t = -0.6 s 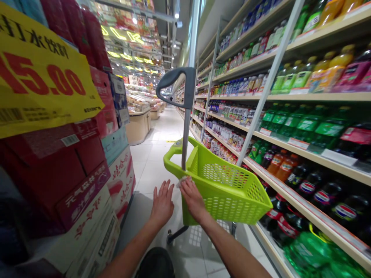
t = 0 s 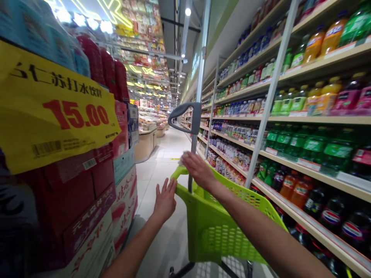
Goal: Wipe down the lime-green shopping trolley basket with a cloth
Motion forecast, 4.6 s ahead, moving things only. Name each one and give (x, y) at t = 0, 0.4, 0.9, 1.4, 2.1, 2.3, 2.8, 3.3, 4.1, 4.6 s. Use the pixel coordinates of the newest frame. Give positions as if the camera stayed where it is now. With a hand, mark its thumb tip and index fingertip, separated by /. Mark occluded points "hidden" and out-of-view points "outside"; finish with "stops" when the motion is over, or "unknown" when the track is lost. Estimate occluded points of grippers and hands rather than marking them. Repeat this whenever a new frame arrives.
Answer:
lime-green shopping trolley: (223, 212) (223, 214) (223, 213) (223, 206) (221, 203) (222, 204) (223, 206) (230, 210) (233, 214) (223, 205)
small whitish cloth: (185, 157) (185, 166) (190, 156) (242, 211) (279, 229) (234, 215) (192, 201) (220, 212) (246, 223) (251, 244)
left hand: (170, 199)/(177, 181) (169, 201)/(176, 183) (171, 200)/(176, 182) (192, 210)/(199, 195) (202, 215)/(207, 200) (199, 216)/(205, 200) (184, 228)/(189, 209) (191, 237)/(192, 212) (227, 242)/(229, 222) (237, 250)/(244, 231)
right hand: (190, 166)/(180, 160) (190, 175)/(179, 169) (198, 169)/(187, 163) (248, 228)/(235, 210) (280, 244)/(268, 222) (240, 233)/(229, 216) (194, 219)/(189, 207) (227, 235)/(216, 221) (252, 250)/(243, 231) (256, 255)/(244, 241)

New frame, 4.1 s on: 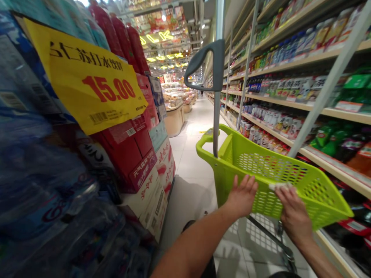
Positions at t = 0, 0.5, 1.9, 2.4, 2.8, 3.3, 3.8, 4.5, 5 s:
lime-green shopping trolley: (264, 178) (253, 170) (258, 174) (238, 160) (219, 160) (213, 158) (210, 161) (223, 161) (221, 160)
small whitish cloth: (280, 188) (284, 206) (286, 179) (238, 165) (247, 129) (238, 162) (232, 162) (228, 157) (232, 162)
left hand: (253, 199)/(257, 184) (265, 208)/(276, 194) (208, 159)/(208, 151) (227, 169)/(225, 164) (241, 177)/(231, 170) (233, 176)/(233, 166) (238, 179)/(233, 161) (226, 163)/(232, 153) (228, 166)/(233, 156)
right hand: (284, 211)/(274, 194) (289, 216)/(274, 203) (279, 188)/(274, 175) (242, 171)/(238, 159) (247, 146)/(234, 140) (248, 166)/(238, 156) (239, 171)/(232, 157) (259, 153)/(260, 143) (252, 161)/(254, 147)

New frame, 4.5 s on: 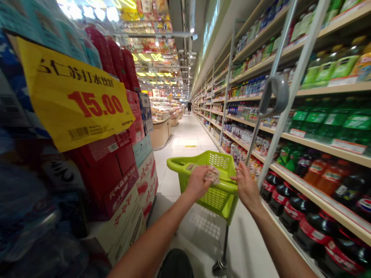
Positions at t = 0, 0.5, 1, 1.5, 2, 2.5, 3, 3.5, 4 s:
lime-green shopping trolley: (208, 179) (206, 178) (205, 177) (205, 175) (208, 175) (214, 179) (217, 179) (219, 179) (229, 182)
small whitish cloth: (212, 175) (216, 180) (228, 180) (227, 179) (220, 174) (215, 176) (209, 173) (202, 169) (212, 170)
left hand: (211, 180)/(216, 171) (212, 184)/(217, 174) (230, 192)/(237, 181) (227, 190)/(233, 180) (222, 188)/(227, 179) (213, 182)/(218, 172) (207, 179)/(211, 170) (202, 174)/(205, 165) (216, 176)/(218, 167)
right hand: (238, 172)/(239, 162) (233, 179)/(234, 166) (238, 177)/(240, 164) (235, 174)/(236, 162) (227, 176)/(227, 166) (236, 182)/(233, 175) (238, 185)/(234, 180) (242, 190)/(237, 182) (259, 193)/(254, 181)

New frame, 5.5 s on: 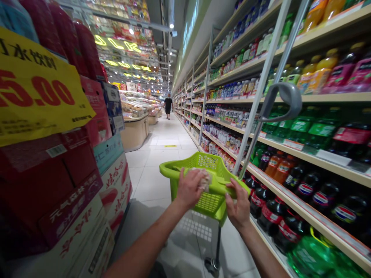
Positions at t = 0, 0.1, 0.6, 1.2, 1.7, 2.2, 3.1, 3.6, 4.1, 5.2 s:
small whitish cloth: (204, 180) (214, 185) (190, 174) (171, 165) (189, 173) (203, 180) (246, 180) (245, 183) (237, 180) (209, 179)
left hand: (200, 184)/(205, 174) (210, 192)/(216, 181) (184, 179)/(191, 170) (171, 170)/(175, 164) (186, 179)/(191, 170) (196, 189)/(197, 170) (195, 188)/(195, 172) (198, 189)/(198, 173) (188, 186)/(192, 174) (204, 181)/(205, 171)
right hand: (228, 193)/(231, 179) (228, 194)/(231, 179) (231, 196)/(233, 181) (236, 198)/(238, 184) (235, 198)/(236, 184) (201, 186)/(199, 173) (245, 182)/(241, 176) (242, 189)/(237, 178) (234, 186)/(232, 174) (217, 189)/(219, 167)

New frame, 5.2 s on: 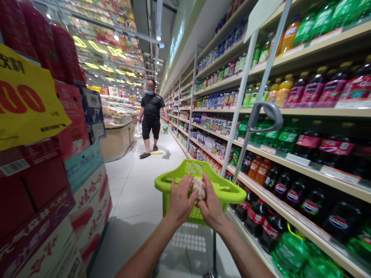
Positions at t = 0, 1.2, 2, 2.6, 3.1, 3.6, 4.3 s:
lime-green shopping trolley: (198, 189) (197, 187) (195, 192) (188, 194) (191, 198) (188, 201) (195, 196)
small whitish cloth: (198, 188) (188, 180) (182, 178) (201, 183) hidden hidden (195, 189)
left hand: (193, 190)/(194, 179) (188, 180)/(188, 175) (183, 177)/(183, 173) (200, 185)/(200, 177) (205, 190)/(206, 185) (212, 196)/(213, 194) (188, 209)/(186, 184)

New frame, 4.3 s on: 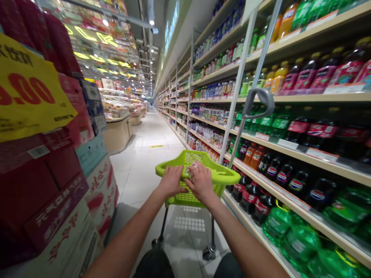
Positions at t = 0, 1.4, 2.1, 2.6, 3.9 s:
lime-green shopping trolley: (194, 176) (192, 172) (191, 173) (192, 172) (196, 184)
small whitish cloth: (194, 169) (207, 167) (203, 166) (202, 166) (229, 179)
left hand: (188, 186)/(186, 166) (186, 179)/(183, 166) (179, 179)/(177, 169) (184, 182)/(178, 174) (196, 195)/(197, 184)
right hand: (185, 177)/(187, 167) (209, 177)/(204, 170) (203, 175)/(199, 172) (205, 174)/(200, 168) (232, 187)/(227, 181)

